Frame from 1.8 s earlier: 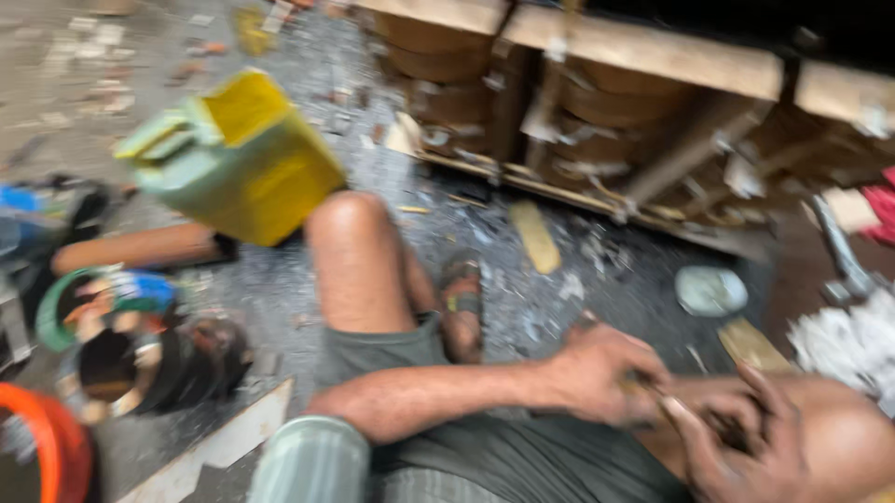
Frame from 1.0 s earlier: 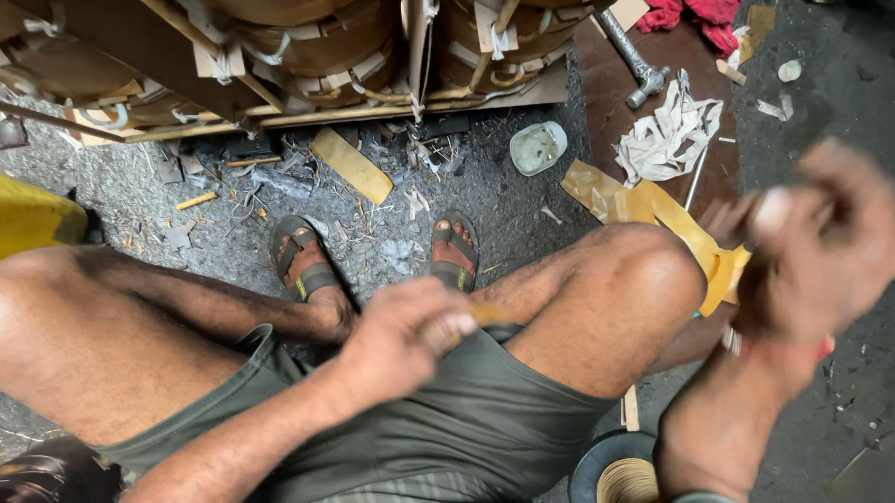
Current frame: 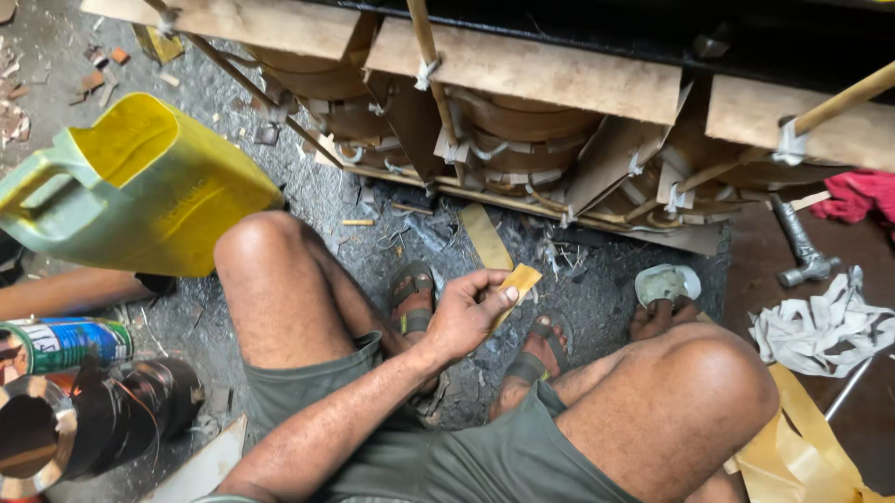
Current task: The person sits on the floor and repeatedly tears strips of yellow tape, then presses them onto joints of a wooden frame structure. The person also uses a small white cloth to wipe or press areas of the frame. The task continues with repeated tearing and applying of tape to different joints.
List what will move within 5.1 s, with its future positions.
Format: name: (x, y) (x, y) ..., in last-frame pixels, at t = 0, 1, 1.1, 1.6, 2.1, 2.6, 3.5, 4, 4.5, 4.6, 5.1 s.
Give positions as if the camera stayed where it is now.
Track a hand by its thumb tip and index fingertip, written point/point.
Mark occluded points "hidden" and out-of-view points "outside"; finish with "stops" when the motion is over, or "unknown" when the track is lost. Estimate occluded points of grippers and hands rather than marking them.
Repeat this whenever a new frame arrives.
short yellow tape strip: (513, 292) (484, 393) (480, 400) (475, 371) (497, 251) (519, 194) (513, 201) (536, 196) (516, 190) (522, 195) (515, 192)
left hand: (513, 293)/(517, 281) (497, 376)/(524, 350) (492, 379)/(522, 364) (473, 357)/(507, 340) (493, 240)/(501, 213) (506, 195)/(527, 154) (505, 195)/(527, 164) (531, 181)/(534, 171) (522, 178)/(533, 169) (528, 176)/(539, 169) (520, 177)/(532, 169)
right hand: (635, 304)/(638, 281) (529, 376)/(498, 360) (515, 368)/(490, 351) (509, 349)/(496, 344) (519, 263)/(508, 221) (515, 211)/(515, 181) (524, 160)/(517, 132) (536, 158)/(548, 119) (518, 163)/(528, 143) (520, 162)/(529, 144) (514, 161)/(507, 152)

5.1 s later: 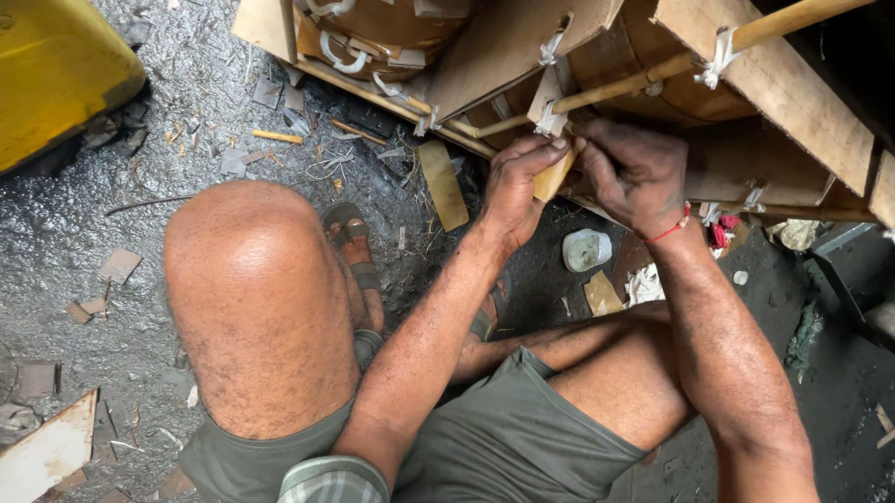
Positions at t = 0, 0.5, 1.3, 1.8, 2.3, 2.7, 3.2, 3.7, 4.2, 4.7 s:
short yellow tape strip: (557, 170) (555, 175) (558, 171) (558, 174) (557, 176) (561, 177) (566, 150) (568, 144) (572, 151) (566, 162)
left hand: (556, 149)/(565, 142) (558, 144)/(567, 141) (566, 146)/(568, 148) (565, 153)/(566, 153) (561, 156)/(562, 151) (564, 154)/(566, 157) (556, 146)/(557, 143) (567, 139)/(551, 153) (562, 149)/(564, 148) (562, 149)/(560, 166)
right hand: (584, 143)/(582, 131) (578, 181)/(570, 143) (589, 152)/(586, 128) (585, 151)/(584, 127) (582, 157)/(577, 133) (585, 173)/(576, 133) (577, 145)/(578, 132) (596, 185)/(603, 164) (572, 179)/(574, 140) (602, 162)/(603, 126)

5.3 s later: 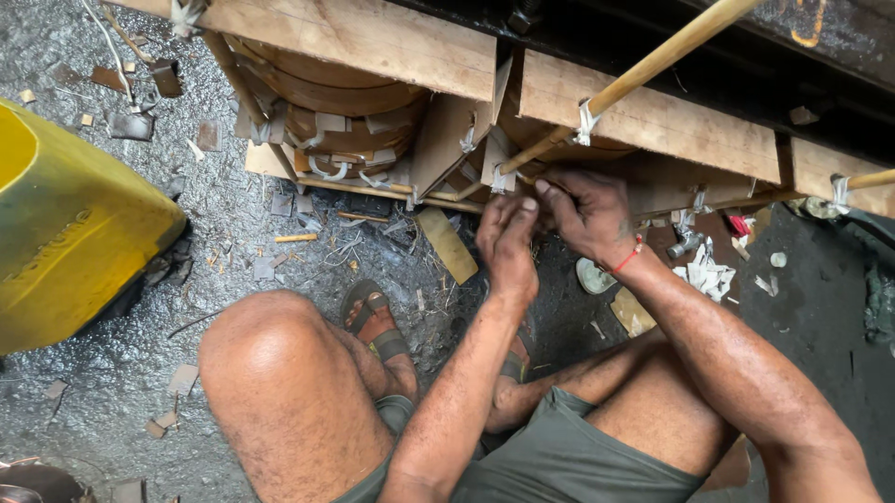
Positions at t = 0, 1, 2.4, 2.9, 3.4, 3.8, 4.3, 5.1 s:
short yellow tape strip: (531, 193) (536, 190) (547, 193) (551, 197) (538, 197) (532, 192) (540, 181) (548, 177)
left hand: (530, 208)/(528, 205) (537, 205)/(529, 192) (541, 185)/(541, 195) (540, 193)/(537, 197) (525, 191)/(523, 189) (522, 185)/(523, 184) (516, 181)/(531, 173) (520, 174)/(537, 167)
right hand: (548, 185)/(542, 175) (557, 215)/(540, 173) (558, 191)/(556, 201) (572, 242)/(575, 244) (584, 284)/(594, 279) (583, 278)/(593, 277) (553, 252)/(572, 207) (550, 237)/(556, 194)

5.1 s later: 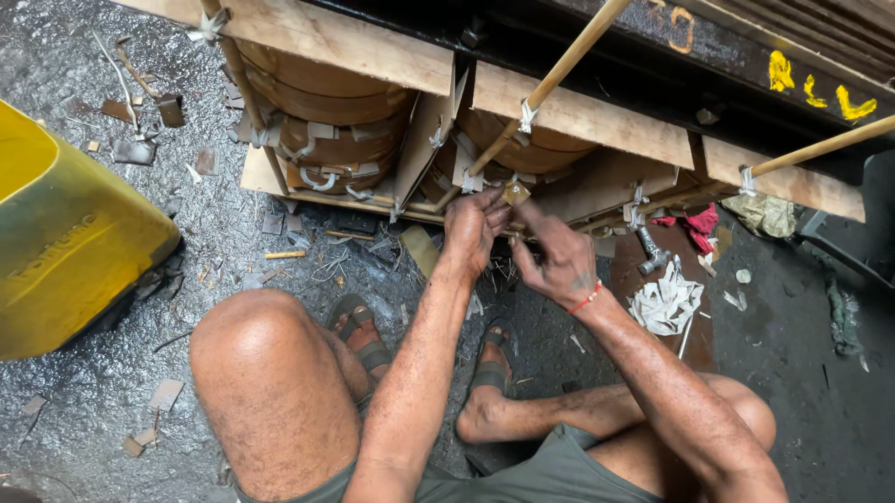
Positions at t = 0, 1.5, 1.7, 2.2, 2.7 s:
left hand: (491, 190)/(506, 184) (516, 191)/(515, 184) (519, 191)/(519, 191) (520, 207)/(509, 189) (502, 209)/(507, 186)
right hand: (517, 239)/(518, 198) (517, 181)/(522, 175) (522, 221)/(528, 214) (529, 241)/(545, 224) (531, 235)/(533, 227)

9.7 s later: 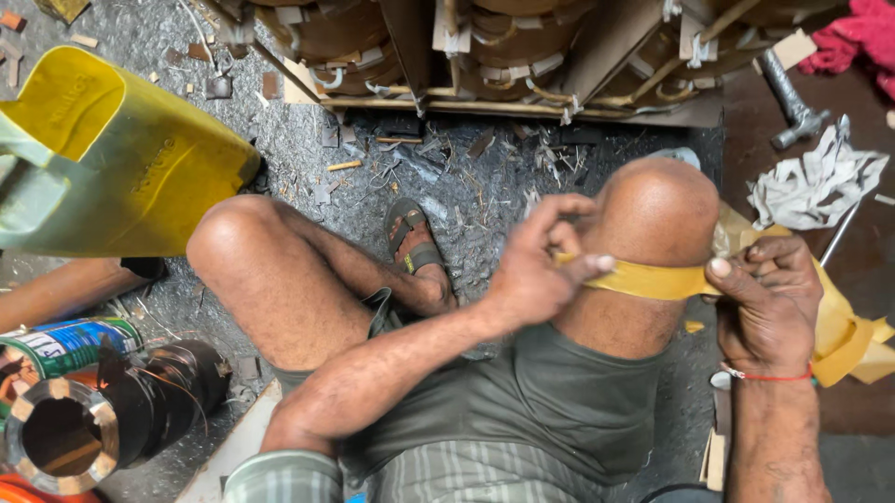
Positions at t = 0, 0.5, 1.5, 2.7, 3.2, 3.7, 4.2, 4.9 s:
long yellow tape strip: (643, 279) (644, 272) (647, 252) (460, 206) (477, 203) (444, 184) (362, 252) (219, 294)
left hand: (608, 263)/(590, 212) (663, 280)/(660, 209) (584, 268)/(592, 212) (449, 202)/(446, 198) (474, 191)/(477, 191) (451, 170)/(458, 161) (439, 205)/(457, 182) (343, 247)/(363, 221)
right hand: (722, 267)/(760, 267) (870, 309)/outside (659, 260)/(692, 207) (644, 198)/(689, 183) (653, 185)/(687, 157) (695, 143)/(729, 116) (536, 219)/(517, 196) (368, 221)/(340, 203)

